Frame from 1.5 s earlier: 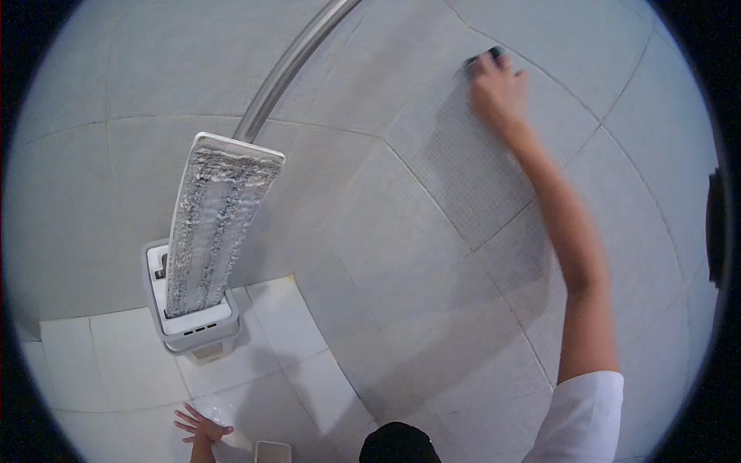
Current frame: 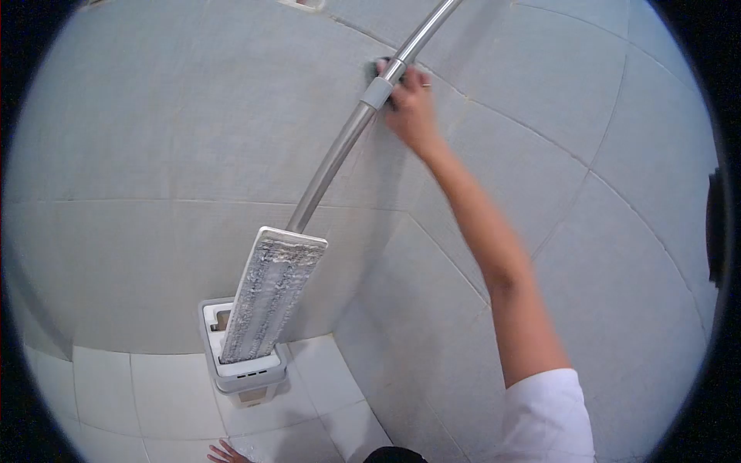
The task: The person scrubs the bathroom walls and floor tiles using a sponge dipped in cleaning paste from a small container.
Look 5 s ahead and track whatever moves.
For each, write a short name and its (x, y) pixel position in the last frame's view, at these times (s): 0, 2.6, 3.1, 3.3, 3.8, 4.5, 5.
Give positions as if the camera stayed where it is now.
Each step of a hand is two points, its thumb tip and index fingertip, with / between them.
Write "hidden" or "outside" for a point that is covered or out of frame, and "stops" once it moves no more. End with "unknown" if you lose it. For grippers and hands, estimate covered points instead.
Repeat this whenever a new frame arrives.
dark green and white sponge: (388, 76) hidden (434, 185) (478, 109) (422, 198) (409, 222) (415, 243)

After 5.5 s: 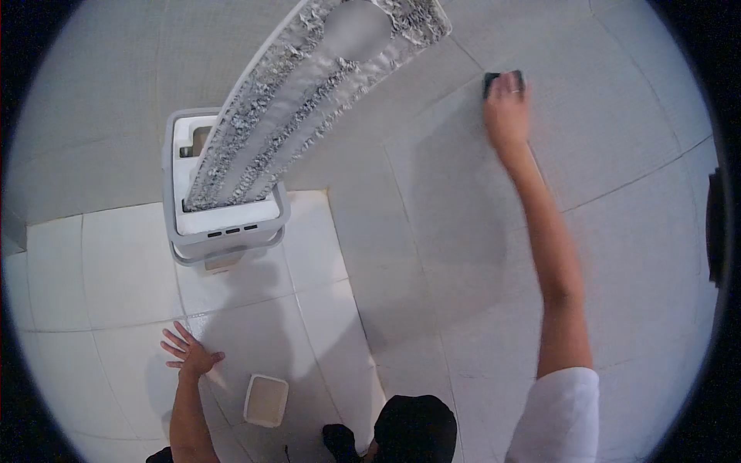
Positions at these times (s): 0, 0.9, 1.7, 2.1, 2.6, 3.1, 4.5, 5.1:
dark green and white sponge: (502, 86) (395, 129) (342, 155) (307, 182) (282, 194) (318, 165) (297, 239) (272, 399)
right hand: (490, 107)/(490, 87) (397, 140)/(416, 109) (342, 169)/(351, 139) (308, 193)/(310, 170) (290, 206)/(298, 183) (299, 180)/(322, 160) (300, 251)/(296, 238) (277, 407)/(274, 396)

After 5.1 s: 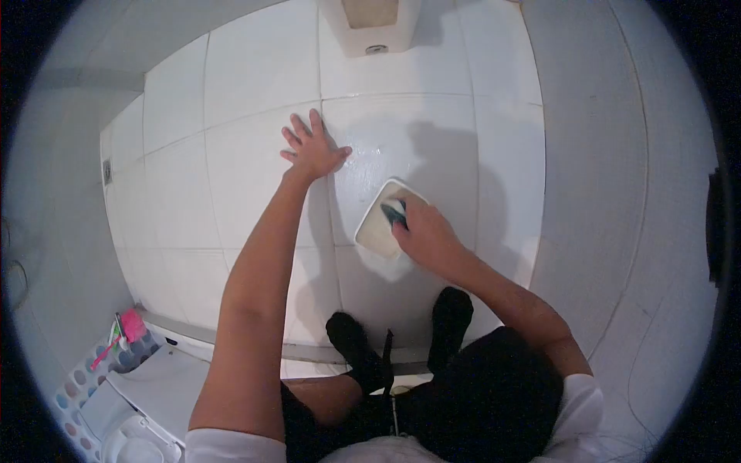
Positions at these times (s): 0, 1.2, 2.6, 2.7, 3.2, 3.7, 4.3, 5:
dark green and white sponge: (395, 213) (403, 219) (686, 176) (670, 150) hidden hidden outside (582, 92)
left hand: (350, 152)/(308, 110) (353, 156)/(334, 124) (361, 125)/(336, 90) stops
right hand: (396, 227)/(400, 210) (423, 232)/(404, 219) (661, 201)/(657, 167) (673, 176)/(664, 140) unknown

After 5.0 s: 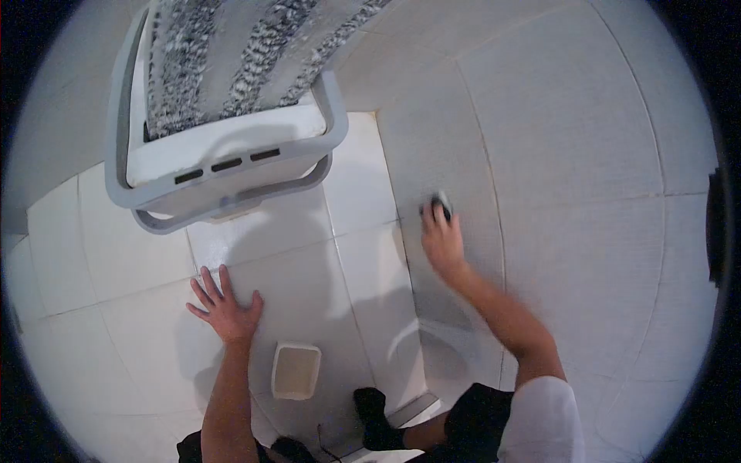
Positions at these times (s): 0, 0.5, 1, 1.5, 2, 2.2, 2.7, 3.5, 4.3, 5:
dark green and white sponge: (439, 210) (466, 212) (457, 243) (481, 197) (491, 186) (432, 108) (372, 138) (369, 133) (404, 70) (378, 56)
right hand: (430, 230)/(429, 212) (437, 261)/(436, 246) (447, 261)/(448, 244) (473, 222)/(473, 201) (481, 210)/(481, 184) (424, 135)/(425, 112) (362, 156)/(367, 137) (351, 137)/(370, 122) (366, 77)/(392, 71) (365, 80)/(395, 57)

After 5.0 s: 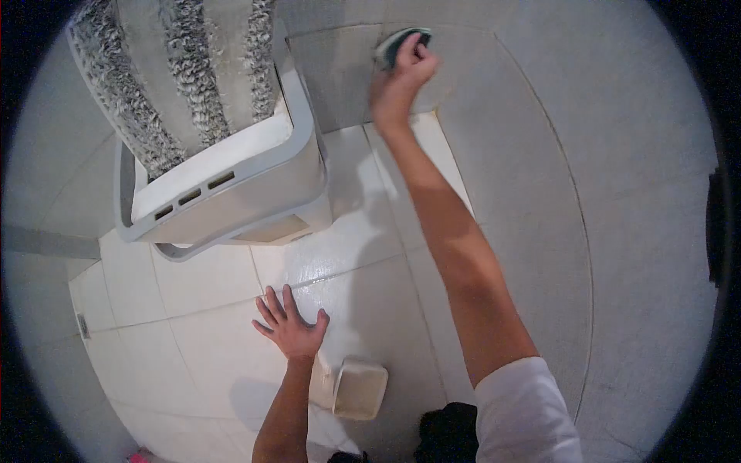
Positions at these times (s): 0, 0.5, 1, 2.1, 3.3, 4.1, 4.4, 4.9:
dark green and white sponge: (403, 47) (380, 106) (397, 91) (400, 74) (427, 103) (354, 130) (338, 145) (415, 149)
right hand: (398, 76)/(420, 43) (387, 110)/(391, 84) (385, 109)/(389, 73) (389, 94)/(412, 63) (406, 114)/(425, 101) (364, 150)/(359, 120) (352, 153)/(332, 133) (414, 173)/(395, 156)

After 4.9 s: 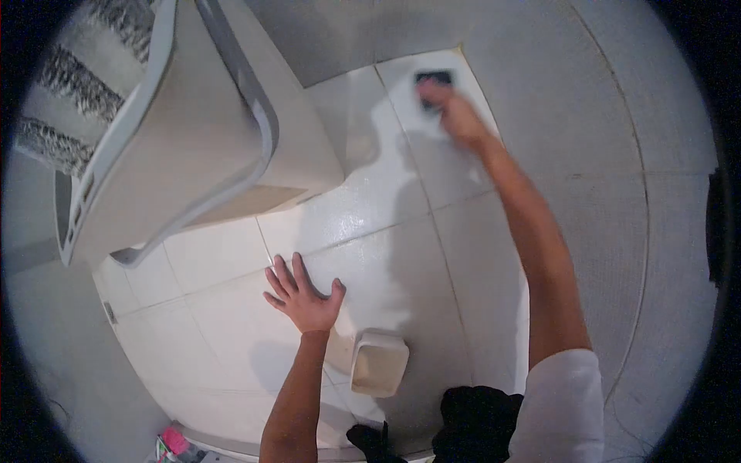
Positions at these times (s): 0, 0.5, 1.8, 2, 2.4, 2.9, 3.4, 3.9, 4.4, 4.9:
dark green and white sponge: (434, 88) (412, 150) (447, 69) (444, 67) (445, 66) (470, 11) (406, 7) outside outside outside
right hand: (435, 117)/(410, 97) (420, 169)/(389, 149) (439, 82)/(449, 64) (441, 77)/(449, 59) (440, 84)/(447, 66) (454, 29)/(472, 10) (402, 24)/outside (388, 11)/outside (372, 2)/outside (454, 5)/outside

